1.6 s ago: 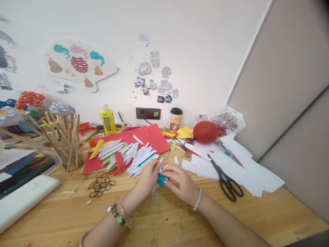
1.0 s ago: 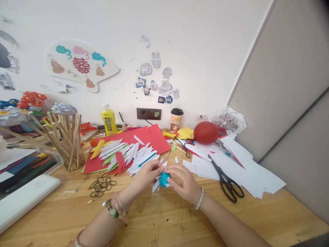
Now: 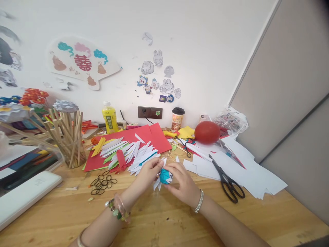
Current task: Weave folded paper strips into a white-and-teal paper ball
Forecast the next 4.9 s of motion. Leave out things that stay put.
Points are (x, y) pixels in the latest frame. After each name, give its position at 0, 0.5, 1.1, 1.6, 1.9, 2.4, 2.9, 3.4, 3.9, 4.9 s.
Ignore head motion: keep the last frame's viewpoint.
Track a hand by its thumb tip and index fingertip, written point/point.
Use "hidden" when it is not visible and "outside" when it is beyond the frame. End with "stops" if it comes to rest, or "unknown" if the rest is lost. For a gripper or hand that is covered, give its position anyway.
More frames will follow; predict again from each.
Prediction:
white-and-teal paper ball: (165, 176) (166, 177) (166, 174) (166, 171) (165, 173) (164, 175) (162, 171) (168, 169) (170, 169) (172, 174)
left hand: (167, 161)/(163, 169) (167, 161)/(164, 170) (165, 159)/(162, 168) (164, 159)/(163, 166) (163, 159)/(163, 166) (165, 160)/(162, 169) (162, 157)/(161, 164) (169, 165)/(166, 167) (166, 163)/(166, 165) (171, 169)/(173, 166)
right hand: (165, 186)/(162, 169) (168, 183)/(163, 170) (166, 185)/(165, 164) (168, 186)/(169, 162) (166, 189)/(164, 165) (166, 190)/(164, 168) (164, 185)/(164, 164) (167, 176)/(171, 156) (178, 167)/(174, 154) (174, 166)/(171, 161)

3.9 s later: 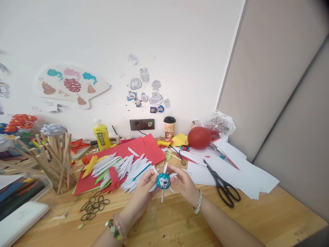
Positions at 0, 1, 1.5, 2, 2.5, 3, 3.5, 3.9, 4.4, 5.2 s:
white-and-teal paper ball: (163, 181) (166, 187) (167, 191) (167, 195) (169, 206) (166, 205) (166, 201) (166, 198) (164, 196) (160, 187)
left hand: (159, 175)/(159, 177) (164, 181)/(166, 178) (167, 182)/(168, 181) (165, 186)/(166, 186) (165, 198)/(162, 198) (165, 192)/(164, 190) (167, 188)/(161, 190) (164, 183)/(160, 188) (163, 183)/(161, 186) (158, 174)/(155, 176)
right hand: (171, 178)/(166, 165) (167, 178)/(164, 173) (167, 178)/(166, 179) (165, 183)/(167, 182) (164, 196)/(167, 193) (164, 194)/(166, 194) (164, 190)/(161, 191) (166, 190)/(163, 193) (167, 187)/(162, 188) (164, 199)/(159, 181)

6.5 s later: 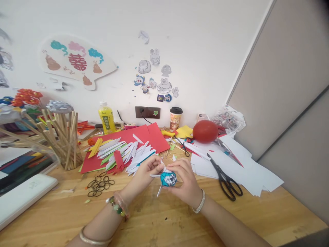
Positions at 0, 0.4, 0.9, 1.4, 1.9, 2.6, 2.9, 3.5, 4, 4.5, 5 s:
white-and-teal paper ball: (168, 178) (169, 178) (166, 164) (165, 161) (164, 158) (165, 163) (172, 177) (169, 178) (168, 183) (165, 189) (168, 178)
left hand: (165, 165)/(162, 166) (166, 165)/(162, 166) (164, 165)/(163, 163) (162, 164)/(164, 162) (159, 162)/(160, 162) (161, 159)/(164, 162) (170, 171)/(167, 168) (171, 172)/(173, 167) (172, 175)/(167, 174) (169, 179)/(165, 178) (166, 172)/(165, 174)
right hand: (163, 187)/(165, 169) (164, 186)/(166, 172) (175, 169)/(169, 159) (177, 166)/(169, 155) (175, 163)/(170, 156) (173, 169)/(172, 161) (176, 166)/(174, 161) (172, 169)/(169, 165) (168, 173)/(171, 171) (164, 179)/(168, 176) (169, 171)/(168, 169)

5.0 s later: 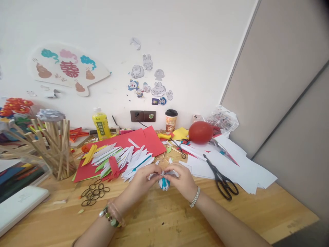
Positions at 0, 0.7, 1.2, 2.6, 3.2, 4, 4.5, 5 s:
white-and-teal paper ball: (164, 183) (165, 179) (164, 192) (165, 197) (166, 197) (165, 193) (165, 190) (164, 190)
left hand: (162, 176)/(161, 178) (163, 176)/(163, 178) (167, 182)/(163, 179) (164, 187)/(164, 185) (163, 189)/(163, 186) (162, 174)/(164, 175) (165, 176)/(161, 180) (164, 174)/(160, 179)
right hand: (165, 175)/(164, 173) (167, 174)/(166, 175) (163, 180)/(167, 179) (164, 188)/(165, 186) (165, 188)/(165, 186) (164, 183)/(165, 181) (164, 178)/(162, 180) (166, 182)/(161, 181)

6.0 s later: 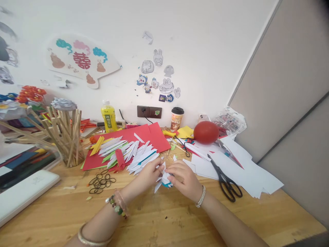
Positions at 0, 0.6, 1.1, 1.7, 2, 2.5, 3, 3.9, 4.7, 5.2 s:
white-and-teal paper ball: (166, 180) (166, 177) (164, 176) (165, 173) (167, 168) (163, 165) (159, 159) (172, 166) (168, 177) (168, 176)
left hand: (165, 165)/(162, 171) (165, 163)/(161, 169) (163, 161)/(160, 167) (163, 159)/(161, 165) (162, 158)/(163, 160) (158, 154)/(159, 157) (155, 155)/(154, 159) (170, 169)/(171, 162) (169, 168)/(170, 167) (168, 169)/(169, 168)
right hand: (169, 176)/(164, 173) (170, 175)/(164, 170) (171, 176)/(163, 172) (174, 176)/(166, 162) (180, 168)/(173, 154) (177, 173)/(172, 157) (173, 163)/(170, 161) (181, 162)/(179, 161) (171, 168)/(167, 165) (172, 168)/(168, 166)

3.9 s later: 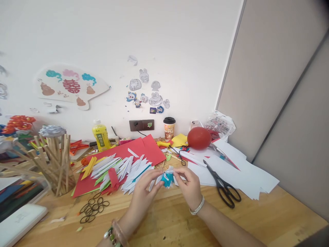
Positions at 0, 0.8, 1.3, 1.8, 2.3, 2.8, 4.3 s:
white-and-teal paper ball: (167, 179) (164, 191) (164, 190) (166, 202) (168, 207) (169, 208) (169, 172)
left hand: (164, 182)/(165, 174) (164, 182)/(165, 180) (162, 183)/(164, 182) (168, 187)/(163, 189) (167, 195)/(164, 194) (168, 196)/(165, 194) (164, 177)/(166, 174)
right hand: (175, 173)/(173, 173) (166, 181)/(162, 178) (167, 182)/(163, 179) (165, 190)/(169, 187) (165, 195)/(166, 191) (165, 196)/(167, 191) (176, 170)/(177, 171)

